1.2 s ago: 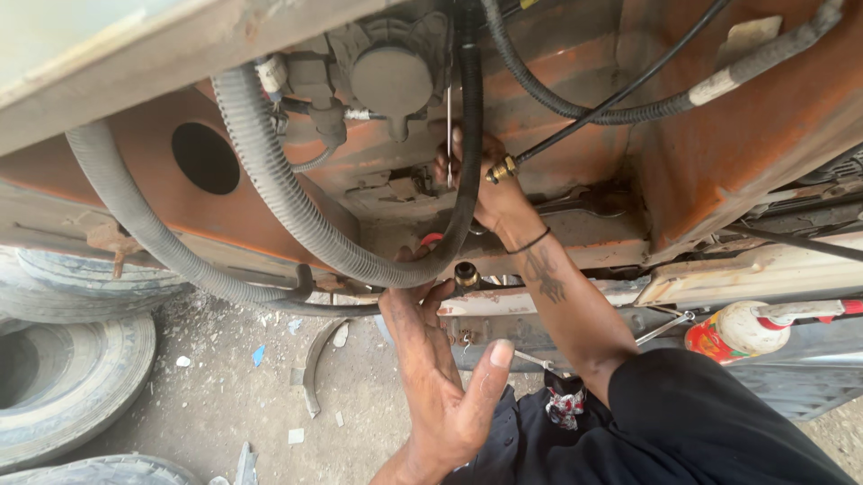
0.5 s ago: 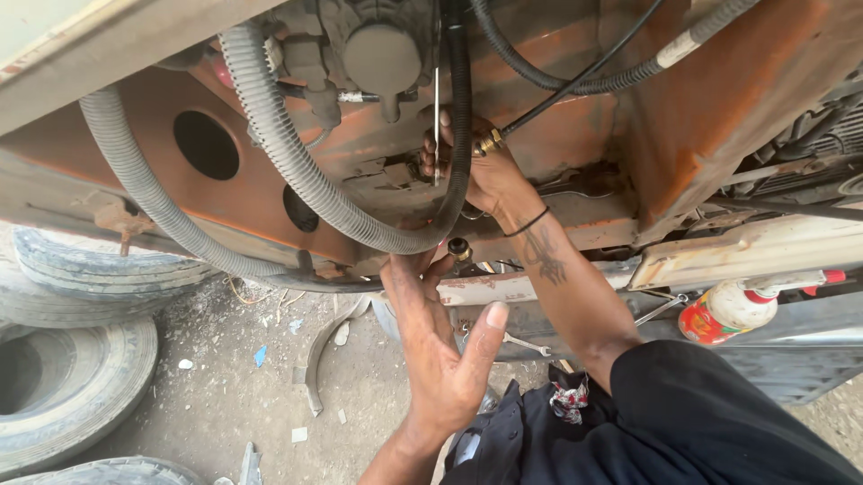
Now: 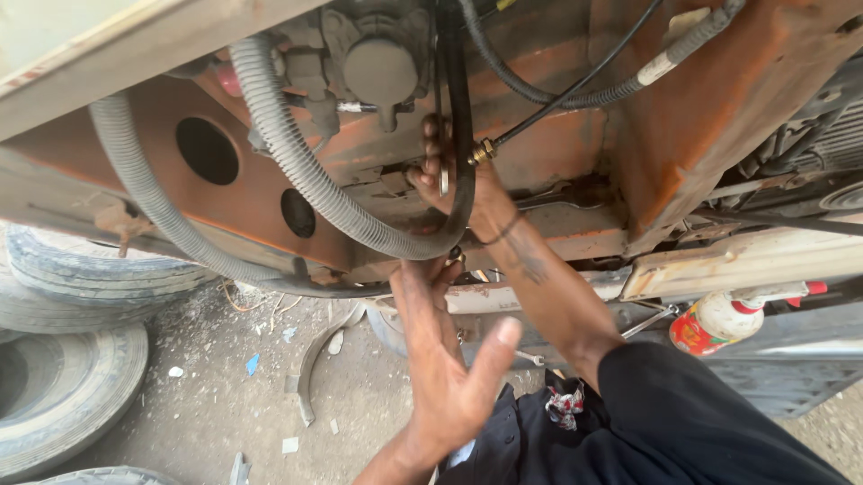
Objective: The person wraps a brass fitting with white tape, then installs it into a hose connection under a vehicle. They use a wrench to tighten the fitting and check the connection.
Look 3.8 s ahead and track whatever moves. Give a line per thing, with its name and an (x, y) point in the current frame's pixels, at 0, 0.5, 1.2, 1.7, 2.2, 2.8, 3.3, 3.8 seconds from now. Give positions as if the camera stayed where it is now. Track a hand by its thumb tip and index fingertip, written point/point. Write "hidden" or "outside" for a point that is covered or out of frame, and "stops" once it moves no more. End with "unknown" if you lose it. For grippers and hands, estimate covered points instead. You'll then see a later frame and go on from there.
silver combination wrench: (440, 115) (444, 139) (443, 113) (441, 114) (435, 111) (438, 132) (442, 125) (436, 111)
left hand: (514, 326)/(417, 239) (498, 316)/(402, 223) (495, 313)/(390, 234) (499, 319)/(402, 229) (501, 313)/(410, 226) (494, 319)/(404, 232) (491, 321)/(406, 236) (490, 312)/(406, 231)
right hand: (459, 141)/(434, 136) (458, 164)/(439, 175) (451, 137)/(445, 153) (451, 133)/(445, 148) (453, 131)/(430, 144) (450, 168)/(433, 166) (447, 157)/(436, 156) (438, 134)/(433, 145)

